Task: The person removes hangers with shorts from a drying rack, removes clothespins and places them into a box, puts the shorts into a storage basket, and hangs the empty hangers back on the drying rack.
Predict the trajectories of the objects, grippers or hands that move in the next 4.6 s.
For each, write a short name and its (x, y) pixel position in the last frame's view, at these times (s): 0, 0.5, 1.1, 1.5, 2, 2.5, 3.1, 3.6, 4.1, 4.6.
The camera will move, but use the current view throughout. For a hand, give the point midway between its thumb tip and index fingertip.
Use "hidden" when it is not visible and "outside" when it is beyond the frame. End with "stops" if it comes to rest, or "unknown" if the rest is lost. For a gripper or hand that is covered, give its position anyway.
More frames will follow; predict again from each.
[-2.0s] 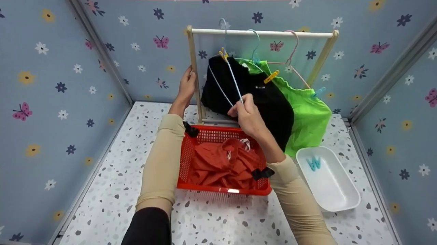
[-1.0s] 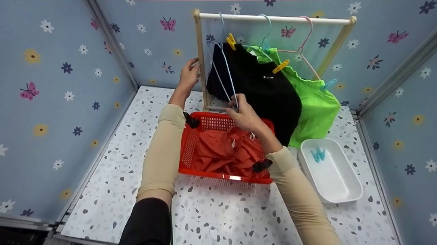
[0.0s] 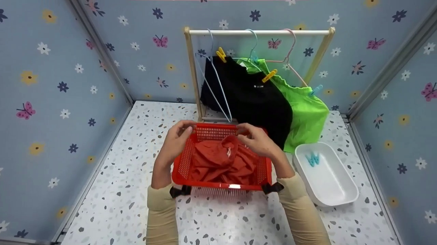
left hand: (189, 122) (202, 159) (212, 176) (214, 177) (211, 164) (213, 142) (218, 147) (219, 153) stops
right hand: (231, 128) (248, 149) (261, 158) (262, 162) (251, 156) (227, 140) (221, 146) (222, 150) unknown

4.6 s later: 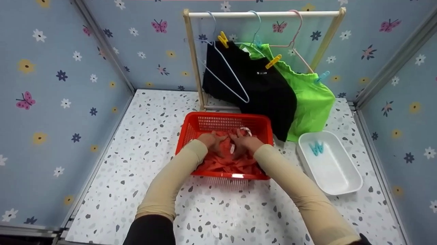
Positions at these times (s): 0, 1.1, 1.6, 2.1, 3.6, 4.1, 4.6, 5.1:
left hand: (221, 143) (221, 143) (221, 142) (222, 133) (183, 98) (183, 70) (187, 51) (190, 53)
right hand: (226, 141) (227, 143) (226, 144) (231, 137) (276, 125) (281, 100) (279, 82) (271, 78)

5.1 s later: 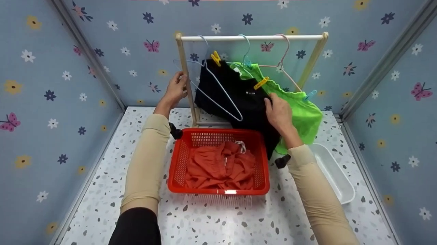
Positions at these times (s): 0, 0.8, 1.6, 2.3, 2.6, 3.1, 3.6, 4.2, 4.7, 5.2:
black shorts: (242, 102) (259, 105) (295, 123) (311, 154) (312, 160) (296, 162) (257, 148) (230, 149) (227, 150) (232, 153)
turquoise wire hanger: (242, 65) (254, 62) (296, 69) (314, 105) (322, 114) (306, 117) (266, 106) (240, 105) (234, 105) (241, 111)
yellow clothespin: (262, 83) (278, 75) (332, 89) (358, 127) (370, 135) (351, 132) (308, 115) (278, 108) (269, 109) (276, 115)
yellow clothespin: (216, 59) (227, 55) (256, 62) (264, 96) (268, 103) (247, 110) (210, 105) (187, 109) (183, 111) (191, 115)
left hand: (183, 71) (183, 71) (173, 79) (169, 133) (171, 162) (187, 170) (183, 140) (170, 117) (165, 118) (173, 121)
right hand: (262, 95) (280, 90) (335, 106) (362, 142) (374, 150) (353, 144) (311, 127) (280, 117) (271, 117) (273, 105)

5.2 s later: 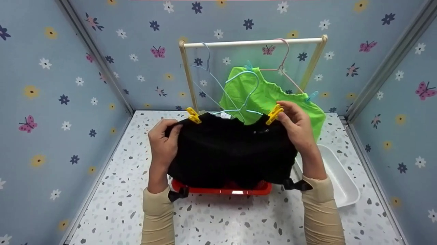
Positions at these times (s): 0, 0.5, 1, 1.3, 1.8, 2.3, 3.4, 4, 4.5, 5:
black shorts: (232, 152) (231, 154) (233, 156) (234, 156) (232, 157) (231, 158) (229, 160) stops
turquoise wire hanger: (240, 111) (242, 116) (247, 120) (248, 121) (244, 122) (243, 124) (242, 129) (243, 131) (245, 132) (247, 135)
yellow clothespin: (274, 114) (275, 123) (279, 127) (286, 126) (299, 127) (317, 137) (317, 157) stops
yellow clothespin: (194, 116) (197, 119) (202, 122) (202, 123) (200, 124) (199, 126) (200, 130) (201, 132) (204, 132) (207, 135)
left hand: (176, 121) (179, 124) (183, 127) (185, 128) (182, 129) (182, 131) (182, 134) (183, 135) (186, 135) (188, 138)
right hand: (272, 105) (273, 115) (281, 120) (290, 119) (303, 121) (315, 132) (311, 147) stops

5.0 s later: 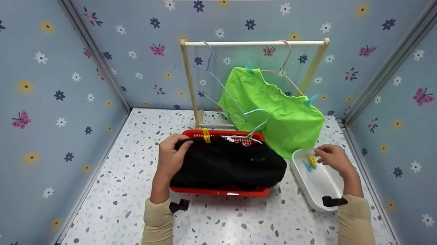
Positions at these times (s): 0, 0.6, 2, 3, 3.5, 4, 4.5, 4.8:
black shorts: (227, 163) (227, 162) (234, 174) (238, 171) stops
turquoise wire hanger: (247, 137) (250, 130) (293, 148) (278, 153) (276, 153) stops
yellow clothespin: (206, 135) (215, 133) (253, 154) (295, 156) (330, 151) (329, 150) (320, 156) (317, 161)
left hand: (187, 138) (195, 138) (230, 154) (225, 155) (222, 156) stops
right hand: (310, 147) (298, 152) (249, 146) (298, 149) (329, 145) (326, 142) (312, 146) (310, 150)

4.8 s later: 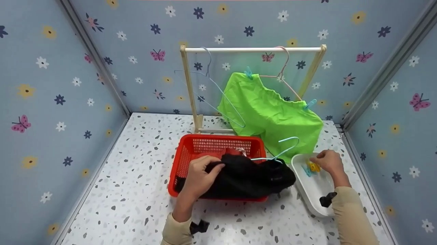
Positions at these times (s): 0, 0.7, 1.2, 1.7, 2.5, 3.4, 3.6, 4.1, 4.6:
black shorts: (240, 177) (240, 178) (240, 179) (241, 177) (238, 169) (232, 164) stops
turquoise wire hanger: (273, 159) (273, 159) (271, 159) (266, 156) (248, 139) (227, 132) (223, 136) (216, 135) (213, 132)
left hand: (218, 161) (218, 161) (216, 161) (211, 159) (188, 151) (185, 144) (190, 144) (186, 142) (183, 140)
right hand: (309, 155) (309, 156) (315, 144) (299, 151) (279, 149) (267, 138) (264, 139) (268, 138) (279, 139)

